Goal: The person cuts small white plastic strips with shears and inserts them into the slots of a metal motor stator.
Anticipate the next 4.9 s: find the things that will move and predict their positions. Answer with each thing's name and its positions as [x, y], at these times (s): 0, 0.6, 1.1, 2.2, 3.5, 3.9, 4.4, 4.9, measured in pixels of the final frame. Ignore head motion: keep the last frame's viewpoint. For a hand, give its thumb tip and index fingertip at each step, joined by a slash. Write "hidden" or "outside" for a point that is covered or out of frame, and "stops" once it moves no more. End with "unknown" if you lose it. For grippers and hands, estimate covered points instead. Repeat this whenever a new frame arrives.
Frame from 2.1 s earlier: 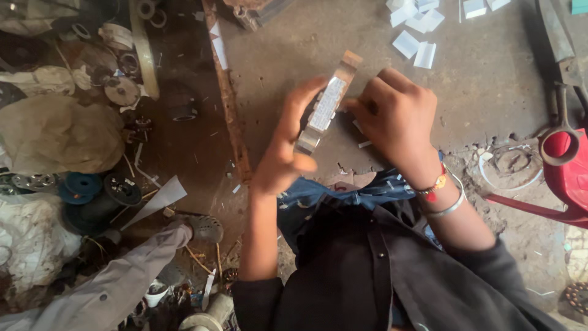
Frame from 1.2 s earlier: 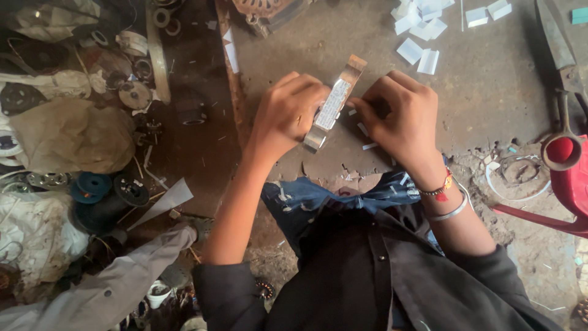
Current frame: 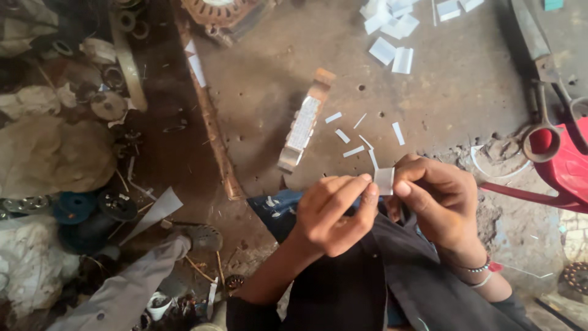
large metal shears: [546, 69] [546, 69] [528, 118] [429, 217] [427, 213] [512, 187] [435, 211] [429, 208]
small white plastic strip: [384, 181] [394, 170] [381, 138] [389, 135] [394, 138] [398, 135] [391, 131] [387, 137]
left hand: [371, 190]/[375, 186] [389, 171]/[394, 157] [373, 137]/[383, 118] [391, 145]/[391, 128] [394, 143]/[403, 130] [393, 136]/[403, 120] [383, 131]/[395, 117] [382, 139]/[395, 128]
right hand: [402, 187]/[398, 194] [412, 191]/[415, 185] [513, 164]/[532, 147] [437, 256]/[420, 246] [419, 247]/[424, 243] [486, 226]/[472, 207] [459, 255]/[425, 242] [443, 248]/[426, 240]

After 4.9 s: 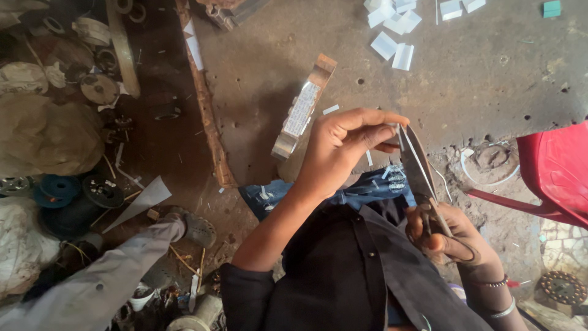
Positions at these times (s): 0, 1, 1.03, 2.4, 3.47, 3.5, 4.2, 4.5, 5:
large metal shears: [430, 202] [428, 202] [427, 202] [424, 214] [425, 206] [425, 205] [434, 205] stops
small white plastic strip: [393, 128] [393, 131] [393, 131] [391, 128] [394, 124] [394, 125] [396, 139] [394, 136] [401, 142]
left hand: [388, 130]/[402, 119] [390, 134]/[403, 123] [389, 134]/[403, 123] [386, 127]/[398, 117] [384, 121]/[395, 109] [384, 122]/[396, 110] [391, 142]/[417, 130] [389, 140]/[413, 132] [397, 144]/[421, 135]
right hand: [438, 243]/[421, 236] [432, 242]/[421, 237] [431, 242]/[420, 236] [443, 254]/[408, 238] [429, 247]/[409, 229] [430, 247]/[409, 229] [443, 247]/[419, 225] [444, 247]/[419, 233] [435, 248]/[422, 237]

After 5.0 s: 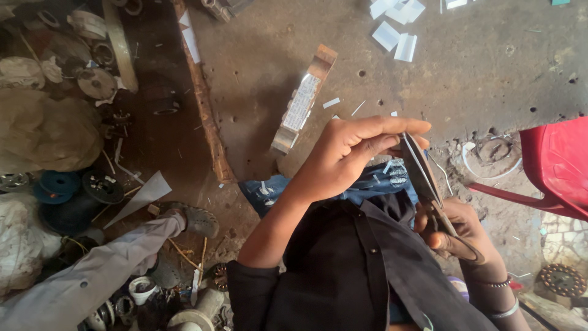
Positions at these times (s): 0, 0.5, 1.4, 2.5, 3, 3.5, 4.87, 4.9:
large metal shears: [434, 202] [431, 202] [475, 184] outside stops
small white plastic strip: [401, 137] [399, 135] [384, 133] [387, 162] [371, 170] [325, 102] hidden hidden
left hand: [397, 139]/[422, 130] [396, 139]/[422, 122] [378, 130]/[394, 108] [381, 160]/[380, 151] [369, 166]/[361, 160] [259, 78]/[261, 67] [294, 90]/[300, 81] [294, 91]/[300, 81]
right hand: [435, 243]/[422, 232] [424, 239]/[424, 227] [469, 216]/[465, 212] [400, 162]/[402, 157] [379, 180]/[380, 165] [334, 116]/[333, 108] [333, 101]/[339, 99] [333, 101]/[339, 99]

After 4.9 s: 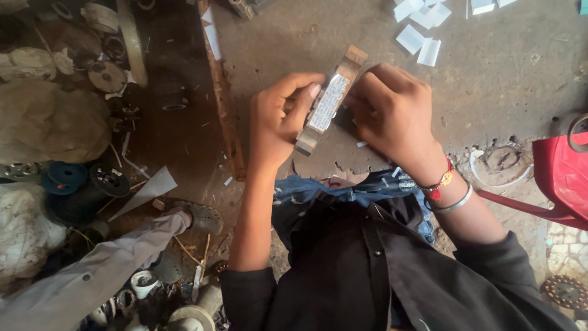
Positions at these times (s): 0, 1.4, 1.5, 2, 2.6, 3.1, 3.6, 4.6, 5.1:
metal motor stator with label: [330, 101] [334, 93] [333, 95] [313, 117] stops
large metal shears: [579, 131] [579, 131] [579, 131] [579, 131] [579, 131] [579, 131] outside [526, 161] [446, 204]
small white plastic strip: [428, 52] [428, 52] [428, 52] [428, 52] [428, 52] [454, 54] [445, 81] [419, 102] [413, 114]
left hand: [315, 86]/[321, 77] [343, 110]/[354, 94] [342, 116]/[354, 97] [327, 128]/[295, 96] [416, 138]/[439, 119] [456, 82]/[453, 61] [436, 99]/[429, 100] [418, 111]/[407, 109] [411, 116]/[409, 106]
right hand: [353, 98]/[359, 96] [381, 86]/[394, 90] [382, 86]/[395, 90] [464, 106]/[464, 94] [462, 50]/[462, 39] [511, 125]/[516, 116] outside [475, 188]/[471, 192] [441, 240]/[414, 215]

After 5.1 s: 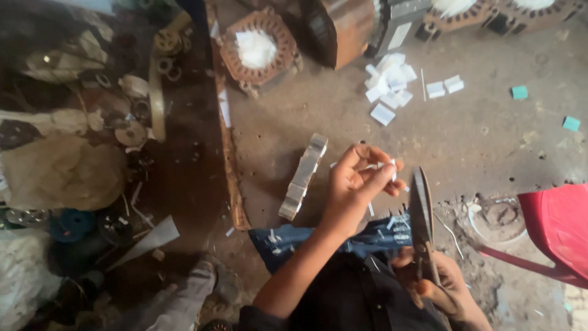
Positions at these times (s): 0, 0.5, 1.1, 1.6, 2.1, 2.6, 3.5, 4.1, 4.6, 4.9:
large metal shears: [424, 250] [417, 242] [416, 241] [414, 243] [410, 244] [416, 242] [394, 236] [397, 237] [400, 234] [401, 231]
small white plastic strip: [391, 170] [402, 168] [412, 182] [420, 187] [416, 186] [395, 159] [383, 160] [394, 171] [402, 175] [404, 172]
left hand: [390, 172]/[388, 163] [398, 170]/[407, 154] [406, 186]/[410, 172] [415, 192]/[418, 181] [413, 191]/[419, 175] [401, 169]/[406, 146] [383, 161]/[390, 142] [391, 171]/[400, 157] [399, 174]/[409, 163] [401, 172]/[412, 160]
right hand: [424, 287]/[400, 263] [429, 287]/[397, 262] [420, 287]/[397, 267] [414, 286]/[406, 272] [411, 285]/[404, 272] [421, 280]/[413, 266] [422, 283]/[396, 272] [414, 282]/[401, 271] [411, 277]/[403, 269] [405, 273]/[405, 268]

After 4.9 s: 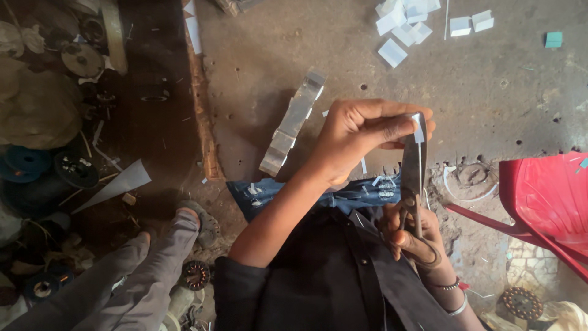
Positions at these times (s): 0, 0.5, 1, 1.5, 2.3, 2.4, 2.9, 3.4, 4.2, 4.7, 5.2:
metal motor stator with label: [292, 123] [292, 123] [292, 123] [292, 123] [292, 123] [292, 123] [292, 123] [303, 114] [296, 120] stops
large metal shears: [412, 200] [475, 192] [542, 94] [542, 94] [542, 94] [542, 94] [542, 94] hidden hidden hidden hidden
small white plastic strip: [416, 127] [403, 124] [418, 156] [414, 162] [359, 176] [349, 171] hidden hidden hidden hidden hidden
left hand: [410, 127]/[424, 113] [400, 118]/[415, 99] [404, 168]/[409, 170] [398, 167]/[405, 152] [358, 177]/[354, 168] [343, 181]/[339, 170] [260, 144]/[247, 131] [287, 160]/[271, 118] [278, 158]/[272, 114] stops
right hand: [397, 236]/[397, 229] [438, 213]/[443, 201] [501, 160]/[493, 151] [426, 163]/[431, 157] [361, 187]/[368, 169] [356, 176]/[364, 161] [312, 135]/[309, 128] [304, 141]/[318, 126] [311, 125]/[323, 124] [307, 125]/[322, 127] [310, 128]/[320, 132]

